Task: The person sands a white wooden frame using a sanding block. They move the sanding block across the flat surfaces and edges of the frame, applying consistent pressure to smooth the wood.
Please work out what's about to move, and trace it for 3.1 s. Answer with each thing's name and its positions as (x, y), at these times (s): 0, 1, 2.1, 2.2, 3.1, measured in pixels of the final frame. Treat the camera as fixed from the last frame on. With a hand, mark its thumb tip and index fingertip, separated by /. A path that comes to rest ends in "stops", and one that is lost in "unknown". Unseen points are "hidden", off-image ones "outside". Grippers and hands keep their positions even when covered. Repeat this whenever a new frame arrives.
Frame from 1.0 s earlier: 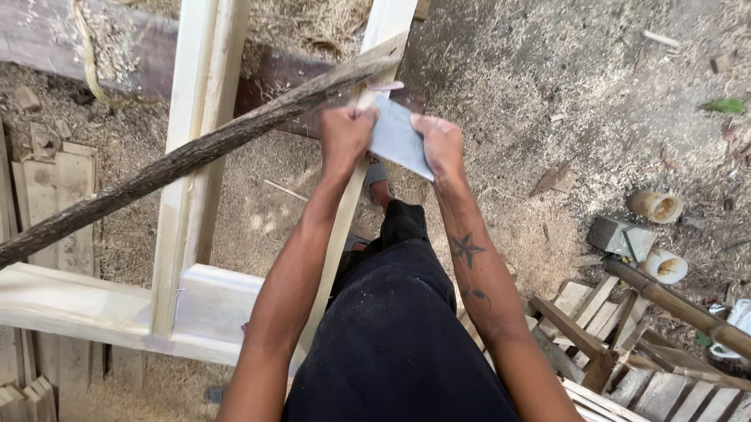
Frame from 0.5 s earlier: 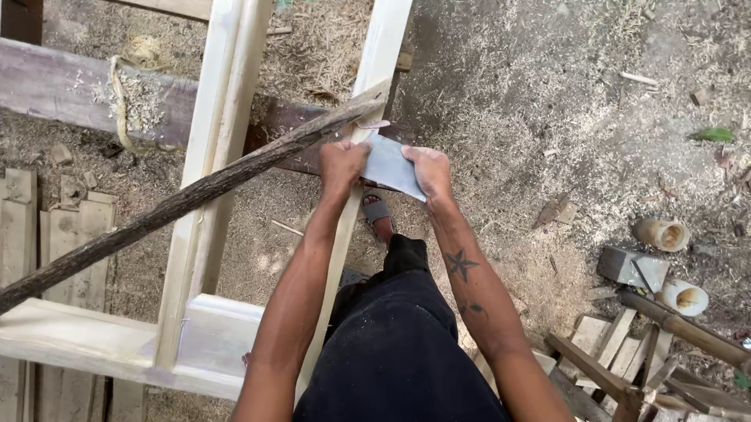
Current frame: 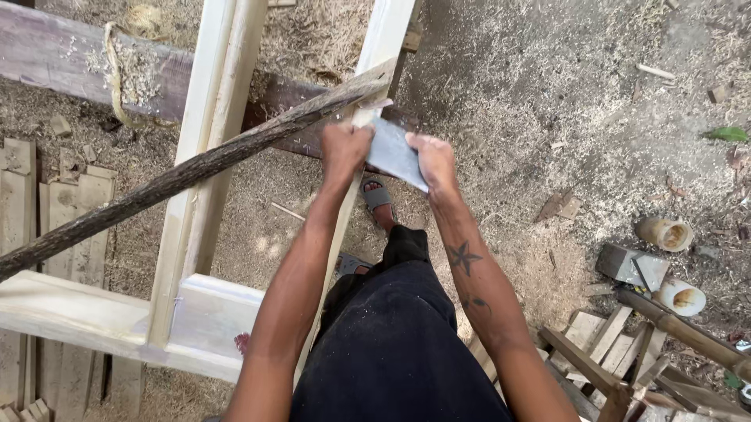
gray metal scraper plate: (397, 154) (404, 152) (424, 169) (429, 175) (392, 312)
left hand: (369, 129)/(369, 144) (378, 128)/(376, 141) (386, 300)/(391, 293) (349, 327)/(353, 318) (353, 411)/(353, 394)
right hand: (410, 139)/(406, 144) (417, 131)/(414, 136) (426, 155)/(427, 151) (413, 159)/(412, 151) (397, 309)/(404, 296)

